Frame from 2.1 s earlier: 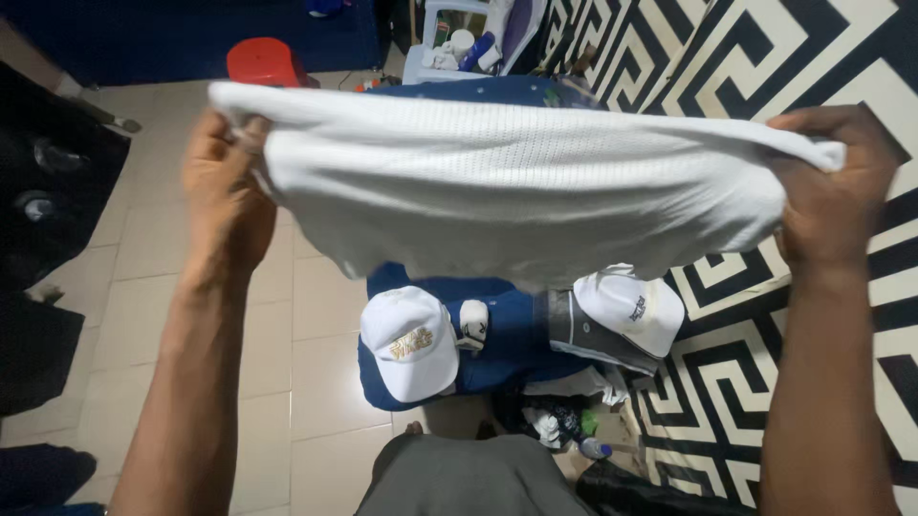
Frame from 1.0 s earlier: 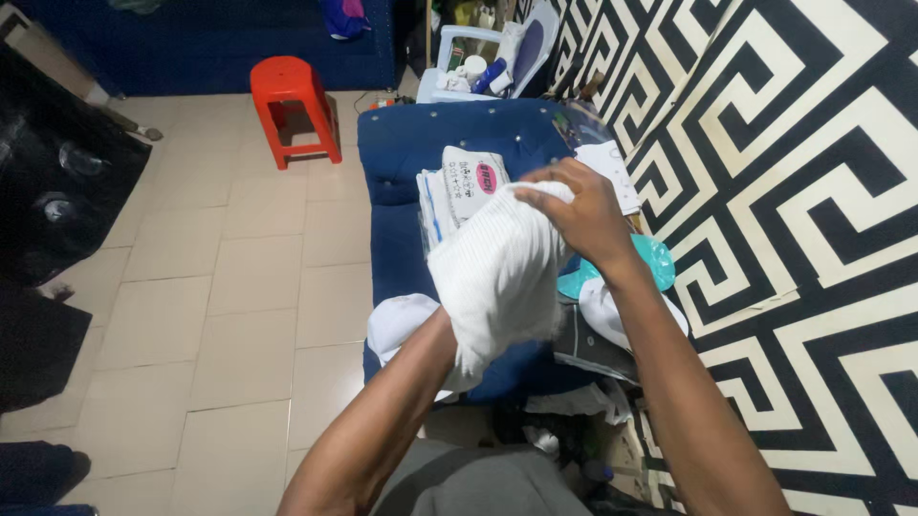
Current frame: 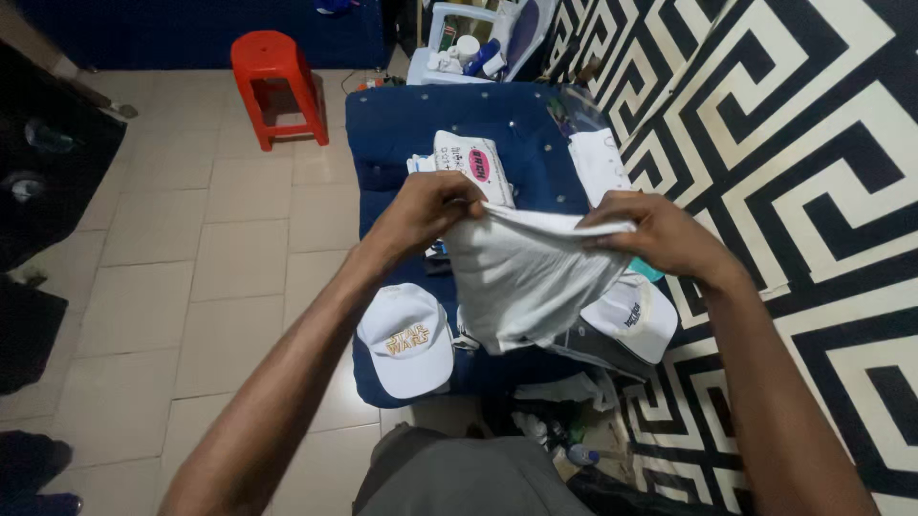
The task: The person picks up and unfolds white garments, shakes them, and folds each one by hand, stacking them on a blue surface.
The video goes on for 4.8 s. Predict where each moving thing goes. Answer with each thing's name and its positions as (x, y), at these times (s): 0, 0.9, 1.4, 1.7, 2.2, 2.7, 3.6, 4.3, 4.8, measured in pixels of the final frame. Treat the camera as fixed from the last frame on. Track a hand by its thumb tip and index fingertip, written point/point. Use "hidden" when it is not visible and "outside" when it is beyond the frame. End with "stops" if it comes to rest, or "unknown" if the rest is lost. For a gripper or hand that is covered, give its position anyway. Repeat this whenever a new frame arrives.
white ribbed garment: (528, 272) (529, 272) (532, 262) (523, 262) (528, 292) (501, 336) (454, 351) (544, 347) (505, 308)
left hand: (463, 207)/(476, 201) (476, 227)/(477, 220) (455, 219)/(478, 187) (454, 234)/(451, 216) (500, 278)/(527, 289) (490, 298)/(518, 312) (426, 320)/(454, 335) (441, 270)/(443, 269) (427, 250)/(439, 250)
right hand: (590, 247)/(577, 233) (576, 261)/(575, 234) (588, 255)/(596, 247) (592, 256)/(577, 227) (593, 209)/(581, 181) (570, 292)/(514, 306) (516, 331)/(502, 320) (579, 285)/(605, 208) (585, 279)/(563, 266)

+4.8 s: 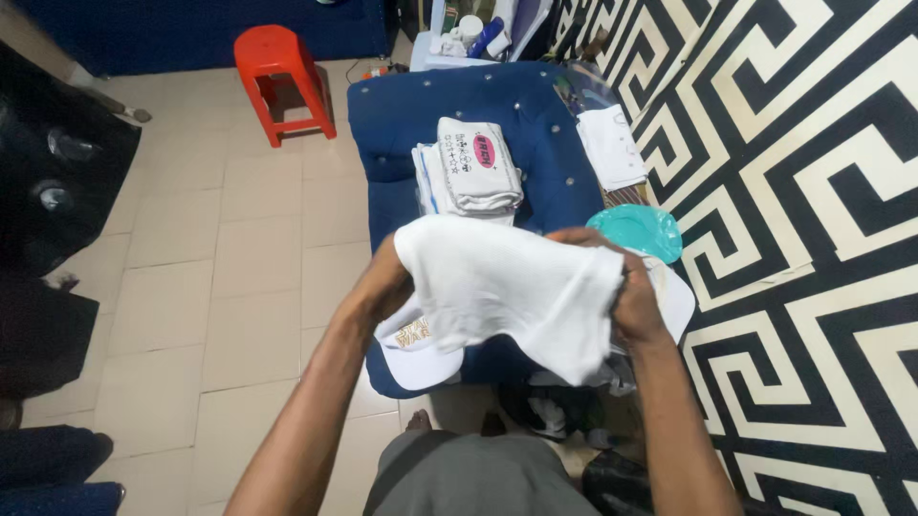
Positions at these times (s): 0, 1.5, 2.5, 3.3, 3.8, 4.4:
white ribbed garment: (509, 294) (459, 350) (292, 286) (400, 162) (440, 120) (491, 169)
left hand: (429, 237)/(441, 237) (406, 336)/(412, 339) (215, 293)/(237, 263) (357, 135)/(381, 132) (407, 94)/(437, 92) (465, 155)/(471, 150)
right hand: (590, 262)/(567, 249) (497, 337)/(490, 318) (334, 308)/(345, 283) (416, 194)/(435, 187) (445, 144)/(472, 139) (487, 179)/(514, 193)

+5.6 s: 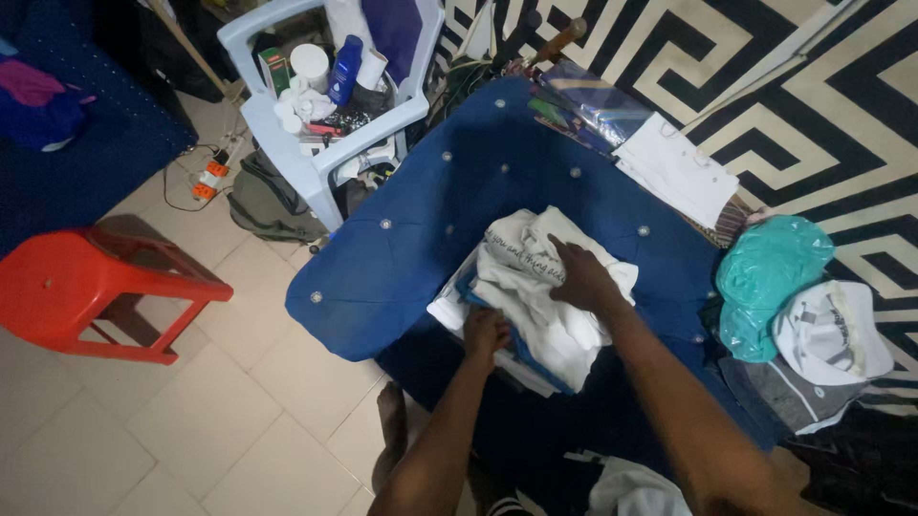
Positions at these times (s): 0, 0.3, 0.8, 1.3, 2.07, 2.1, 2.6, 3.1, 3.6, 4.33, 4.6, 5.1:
white ribbed garment: (574, 247) (573, 242) (578, 250) (576, 250) (581, 235) (582, 234) (590, 221) (596, 223) (548, 282) hidden hidden hidden
folded plain white garment: hidden hidden hidden (517, 335) (534, 337) (534, 336) (536, 315) (511, 338) (459, 343) (563, 292) (562, 293) (582, 294)
stack of folded clothes: (528, 308) (527, 306) (528, 302) (525, 296) (522, 279) (523, 279) (543, 269) (539, 269) (568, 321) (526, 354) (526, 354) (538, 353)
left hand: (499, 310)/(498, 311) (494, 316)/(483, 320) (514, 292)/(517, 306) (495, 315)/(492, 307) (531, 306)/(511, 304) (531, 306)/(511, 302) (532, 320)/(511, 300) (473, 362)/(481, 353) (426, 352)/(441, 334) (521, 313)/(515, 294) (522, 295)/(514, 284) (523, 284)/(498, 264)
right hand: (553, 296)/(552, 233) (559, 286)/(556, 233) (523, 331)/(550, 246) (540, 302)/(550, 239) (553, 287)/(562, 235) (554, 286)/(563, 235) (585, 269)/(600, 225) (584, 275)/(600, 229) (504, 350)/(514, 299) (616, 313)/(582, 301) (593, 315)/(586, 308) (574, 344)/(628, 329)

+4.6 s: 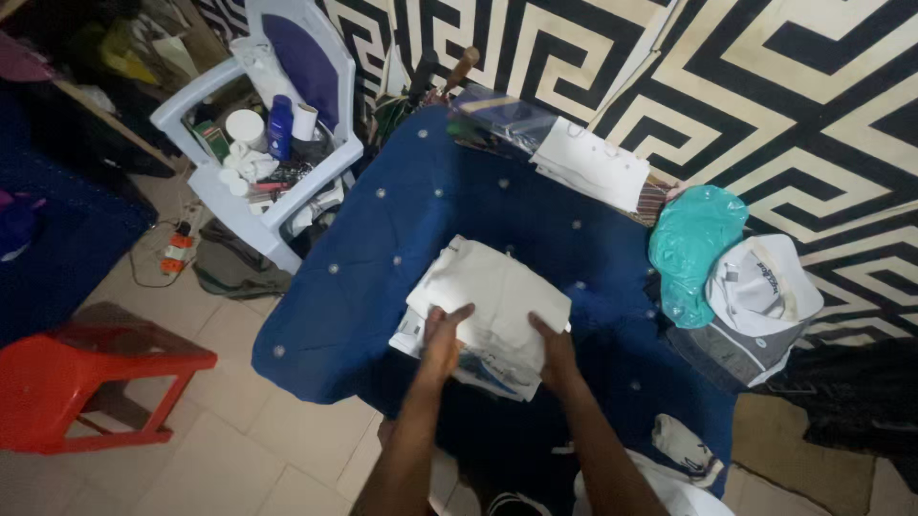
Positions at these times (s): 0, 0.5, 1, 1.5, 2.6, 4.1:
folded plain white garment: (495, 304) (506, 303) (501, 302) (495, 333) (494, 345) (642, 497)
stack of folded clothes: (485, 365) (488, 364) (481, 347) (483, 327) (475, 357) outside
white cap with gold lettering: (674, 490) (674, 490) (674, 490) (674, 490) (674, 490) outside
left hand: (467, 312)/(461, 301) (457, 304)/(429, 291) (480, 279)/(439, 261) (475, 321)/(436, 301) (505, 345)/(505, 310) outside
right hand: (534, 317)/(532, 310) (523, 348)/(573, 323) (502, 339)/(538, 299) (508, 350)/(543, 320) (514, 368)/(557, 347) outside

